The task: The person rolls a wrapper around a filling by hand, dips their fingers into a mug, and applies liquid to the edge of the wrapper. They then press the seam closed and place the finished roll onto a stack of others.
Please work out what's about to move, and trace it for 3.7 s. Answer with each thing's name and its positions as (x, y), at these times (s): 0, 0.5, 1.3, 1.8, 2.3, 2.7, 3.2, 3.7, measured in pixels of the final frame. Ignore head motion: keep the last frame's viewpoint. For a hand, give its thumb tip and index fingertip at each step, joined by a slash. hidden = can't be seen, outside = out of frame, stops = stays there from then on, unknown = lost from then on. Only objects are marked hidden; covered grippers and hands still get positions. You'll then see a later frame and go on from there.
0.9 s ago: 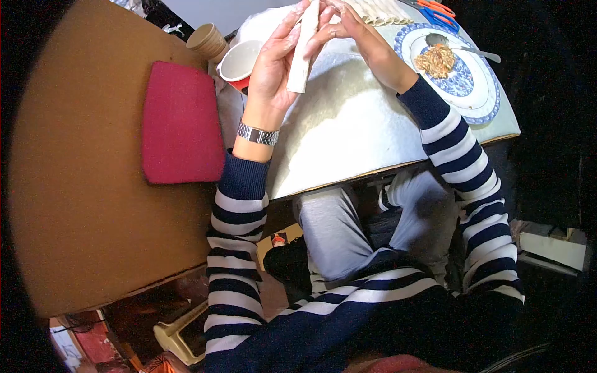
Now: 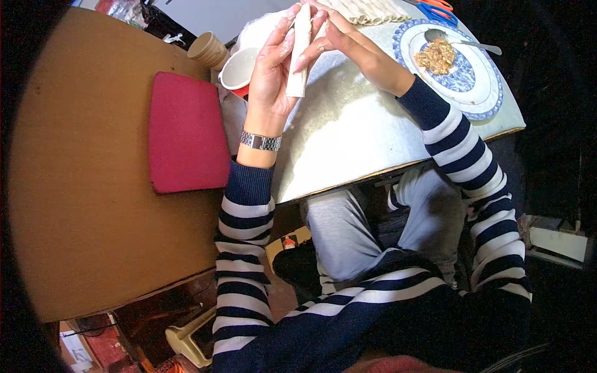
white spring roll: (300, 50) (295, 49) (288, 51) (292, 51) (295, 54) (301, 55) (303, 50) (298, 46)
left hand: (286, 39)/(298, 17) (284, 34)/(293, 8) (280, 31)/(282, 6) (283, 32)/(281, 2) (287, 36)/(280, 5) (291, 40)/(288, 11) (292, 39)/(278, 14) (287, 34)/(251, 15)
right hand: (327, 28)/(300, 9) (326, 34)/(295, 64) (321, 41)/(286, 34) (319, 32)/(283, 41) (325, 25)/(295, 47) (325, 21)/(298, 32) (315, 43)/(314, 31) (307, 59)/(297, 56)

